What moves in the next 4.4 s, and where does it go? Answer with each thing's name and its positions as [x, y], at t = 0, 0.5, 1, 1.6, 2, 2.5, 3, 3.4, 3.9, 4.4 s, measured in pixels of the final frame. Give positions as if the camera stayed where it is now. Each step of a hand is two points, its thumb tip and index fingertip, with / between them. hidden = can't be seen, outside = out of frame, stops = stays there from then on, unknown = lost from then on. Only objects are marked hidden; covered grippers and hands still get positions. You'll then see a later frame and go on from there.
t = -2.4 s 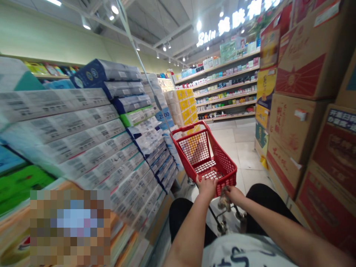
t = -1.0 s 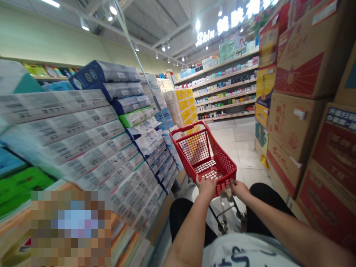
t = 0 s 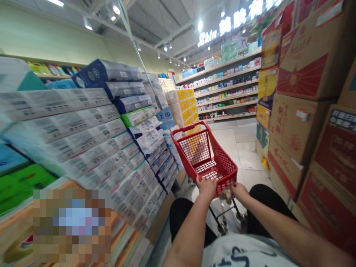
beige cleaning cloth: [226, 195] [224, 197] [225, 197] [224, 196] [224, 197] [224, 198] stops
right hand: [230, 185]/[229, 188] [228, 187]/[226, 189] [227, 187]/[226, 189] [226, 185]/[226, 191] [226, 185]/[226, 190] [226, 186]/[225, 190] [226, 188]/[225, 191] [225, 187]/[224, 191] [223, 190]/[223, 194] [222, 189]/[223, 193]

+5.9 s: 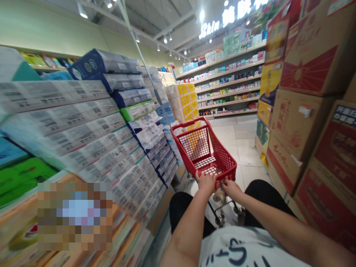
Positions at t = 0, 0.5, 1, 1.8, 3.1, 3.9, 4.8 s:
small red shopping cart: [205, 154] [204, 154] [204, 154] [205, 153] [212, 154] [213, 155] [210, 155]
beige cleaning cloth: [220, 194] [222, 192] [221, 184] [228, 178] [228, 185] [228, 187] [218, 181]
left hand: [216, 174]/[215, 180] [216, 175]/[215, 180] [216, 175]/[215, 180] [216, 174]/[215, 179] [212, 174]/[211, 179] [211, 175]/[211, 179] [215, 181]/[214, 173]
right hand: [222, 183]/[221, 187] [225, 181]/[224, 185] [222, 179]/[221, 181] [229, 169]/[228, 168] [228, 175]/[225, 171] [226, 177]/[224, 177] [216, 170]/[215, 173]

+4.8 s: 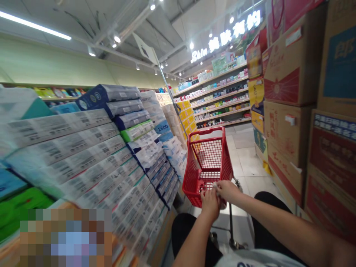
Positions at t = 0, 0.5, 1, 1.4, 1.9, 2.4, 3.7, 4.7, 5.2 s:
small red shopping cart: [209, 169] [209, 167] [212, 168] [217, 168] [224, 167] stops
beige cleaning cloth: [220, 197] [220, 194] [214, 199] [216, 196] [213, 196] [213, 194] [213, 194] hidden hidden
left hand: [218, 197]/[215, 188] [216, 194]/[215, 191] [208, 197]/[207, 185] [210, 193]/[212, 195] [207, 191]/[210, 192] [207, 189]/[209, 190] [207, 190]/[210, 187] unknown
right hand: [217, 186]/[216, 189] [220, 191]/[218, 184] [213, 197]/[213, 189] [215, 196]/[215, 189] [214, 192]/[215, 189] [215, 192]/[215, 189] [215, 193]/[215, 190] stops

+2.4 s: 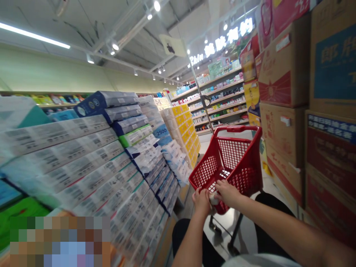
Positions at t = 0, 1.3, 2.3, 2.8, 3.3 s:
beige cleaning cloth: [214, 198] [215, 198] hidden hidden [220, 211]

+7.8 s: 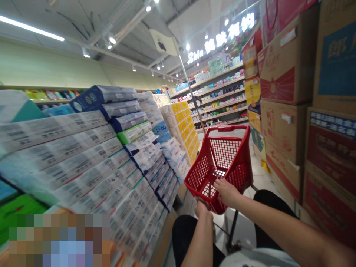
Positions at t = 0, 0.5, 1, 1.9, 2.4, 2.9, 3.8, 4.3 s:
beige cleaning cloth: [202, 202] [197, 196] [193, 190] [196, 193] [201, 198] [205, 196] [221, 185] [223, 188]
left hand: [201, 196]/[202, 197] [198, 195]/[199, 194] [208, 195]/[208, 186] [210, 196]/[209, 186] [212, 190]/[211, 184] [210, 184]/[206, 180] [215, 191]/[219, 193] [221, 193]/[221, 193]

